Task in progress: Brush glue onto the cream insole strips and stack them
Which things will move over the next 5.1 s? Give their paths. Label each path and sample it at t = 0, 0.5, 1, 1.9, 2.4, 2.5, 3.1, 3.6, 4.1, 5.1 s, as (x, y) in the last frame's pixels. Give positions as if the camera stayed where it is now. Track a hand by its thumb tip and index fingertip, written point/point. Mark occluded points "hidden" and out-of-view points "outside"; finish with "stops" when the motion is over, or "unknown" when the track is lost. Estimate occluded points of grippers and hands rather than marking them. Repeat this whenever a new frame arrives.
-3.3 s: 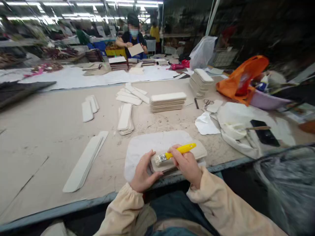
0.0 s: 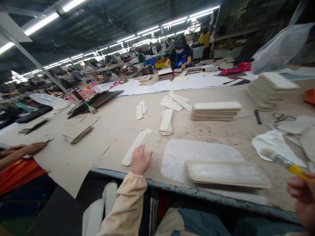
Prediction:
yellow-handled glue brush: hidden outside outside (307, 176) (282, 172) (281, 171) (273, 169) (277, 171) (280, 171) outside
cream insole strip: (134, 147) (137, 144) (134, 140) (232, 170) (224, 169) (223, 169) (223, 171) (222, 172) (221, 171) (239, 168)
beige backing board: (226, 173) (226, 173) (226, 173) (226, 173) (226, 173) (226, 173) (226, 173) (226, 173) (226, 173) (240, 170)
left hand: (151, 153)/(147, 146) (135, 153)/(127, 150) (133, 150)/(129, 148) (207, 170)/(198, 159) (200, 167)/(191, 158) (199, 168)/(191, 158) (199, 168)/(193, 160) (199, 167)/(193, 162) (198, 167)/(193, 161) (201, 156)/(204, 155)

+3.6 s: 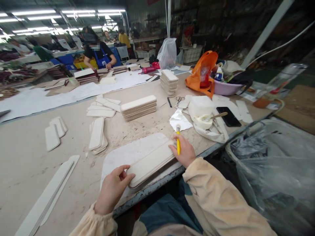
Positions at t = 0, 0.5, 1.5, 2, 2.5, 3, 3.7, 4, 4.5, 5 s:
yellow-handled glue brush: (178, 141) (179, 141) (192, 139) (192, 138) (190, 137) (190, 137) (156, 162) (144, 174) (173, 150) (179, 147)
cream insole strip: (152, 163) (151, 163) (155, 156) (156, 155) (151, 157) (152, 157) (148, 165) (153, 160) (148, 164) (151, 161)
beige backing board: (153, 167) (153, 167) (156, 158) (156, 157) (152, 159) (153, 159) (149, 167) (153, 162) (148, 166) (151, 162)
left hand: (133, 173)/(130, 168) (133, 173)/(130, 168) (126, 165)/(131, 160) (130, 165)/(133, 161) (129, 168)/(130, 162) (130, 169)/(130, 163) (131, 173)/(126, 171) (133, 173)/(126, 172) (131, 173)/(127, 175) (126, 168)/(124, 169)
right hand: (172, 145)/(173, 139) (171, 145)/(174, 140) (177, 141)/(188, 134) (178, 142)/(189, 134) (179, 139)/(186, 135) (178, 140)/(186, 136) (150, 170)/(150, 165) (139, 194)/(140, 178) (169, 155)/(170, 149) (172, 153)/(173, 146)

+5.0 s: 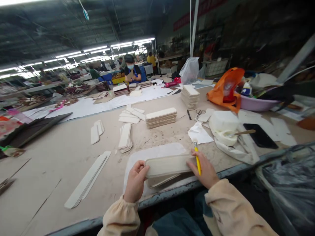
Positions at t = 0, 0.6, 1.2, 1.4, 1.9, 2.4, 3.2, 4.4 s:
yellow-handled glue brush: (197, 159) (209, 149) (182, 103) (178, 101) (177, 104) (199, 133) (196, 155) (185, 157)
cream insole strip: (169, 166) (170, 149) (161, 114) (160, 111) (160, 113) stops
beige backing board: (169, 167) (170, 150) (161, 115) (160, 113) (160, 114) stops
left hand: (150, 166)/(147, 167) (146, 138)/(146, 139) (146, 113)/(146, 115) (146, 112)/(145, 114) (147, 115)/(145, 115) (155, 166)/(149, 146) (158, 188)/(149, 162) (156, 183)/(146, 161)
right hand: (189, 164)/(191, 156) (196, 150)/(204, 147) (175, 105)/(179, 101) (173, 104)/(176, 100) (173, 103)/(175, 104) (192, 136)/(195, 133) (190, 157)/(190, 153) (180, 153)/(181, 158)

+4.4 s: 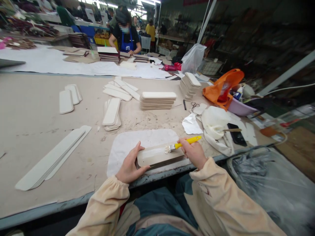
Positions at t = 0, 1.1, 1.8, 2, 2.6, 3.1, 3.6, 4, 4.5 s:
yellow-handled glue brush: (184, 144) (158, 159) (160, 156) (174, 150) (186, 144) (185, 164) (188, 155) (171, 162) (185, 168)
right hand: (180, 138)/(179, 144) (153, 154)/(150, 159) (158, 151)/(156, 158) (170, 145)/(168, 151) (184, 139)/(181, 146) (183, 159)/(181, 161) (186, 149)/(183, 155) (167, 159)/(166, 159) (180, 165)/(177, 163)

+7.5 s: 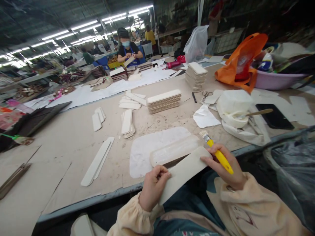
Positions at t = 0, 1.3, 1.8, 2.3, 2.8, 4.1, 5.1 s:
yellow-handled glue brush: (217, 152) (203, 139) (199, 139) (195, 149) (206, 142) (202, 107) (211, 102)
cream insole strip: (183, 172) (175, 151) (172, 152) (170, 153) (174, 151) (186, 134) (190, 126)
beige backing board: (175, 150) (175, 150) (175, 150) (175, 150) (175, 150) (187, 135) (190, 128)
left hand: (170, 174)/(168, 176) (155, 156)/(151, 149) (156, 156)/(152, 153) (156, 155)/(151, 153) (156, 155)/(151, 153) (184, 132)/(181, 135) (182, 146)/(183, 147)
right hand: (204, 158)/(212, 153) (192, 140)/(198, 139) (191, 144)/(191, 142) (187, 151)/(188, 148) (198, 143)/(200, 140) (190, 107)/(197, 106) (200, 103)/(206, 103)

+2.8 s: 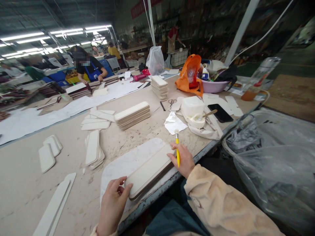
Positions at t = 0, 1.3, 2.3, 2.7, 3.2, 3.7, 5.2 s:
yellow-handled glue brush: (178, 151) (165, 119) (173, 113) (170, 116) (169, 113) (150, 96) (216, 145)
cream insole strip: (150, 170) (158, 149) (158, 140) (154, 145) (140, 132) (130, 108) (131, 110)
beige backing board: (151, 172) (157, 152) (158, 143) (154, 148) (141, 134) (130, 110) (132, 112)
left hand: (131, 183)/(127, 179) (154, 148)/(153, 151) (155, 165)/(158, 163) (152, 166)/(154, 165) (128, 147)/(127, 151) (117, 112)/(113, 115) unknown
right hand: (171, 153)/(172, 150) (154, 122)/(161, 119) (163, 115)/(169, 113) (162, 117)/(167, 116) (159, 114)/(165, 113) (145, 99)/(148, 96) (217, 134)/(218, 143)

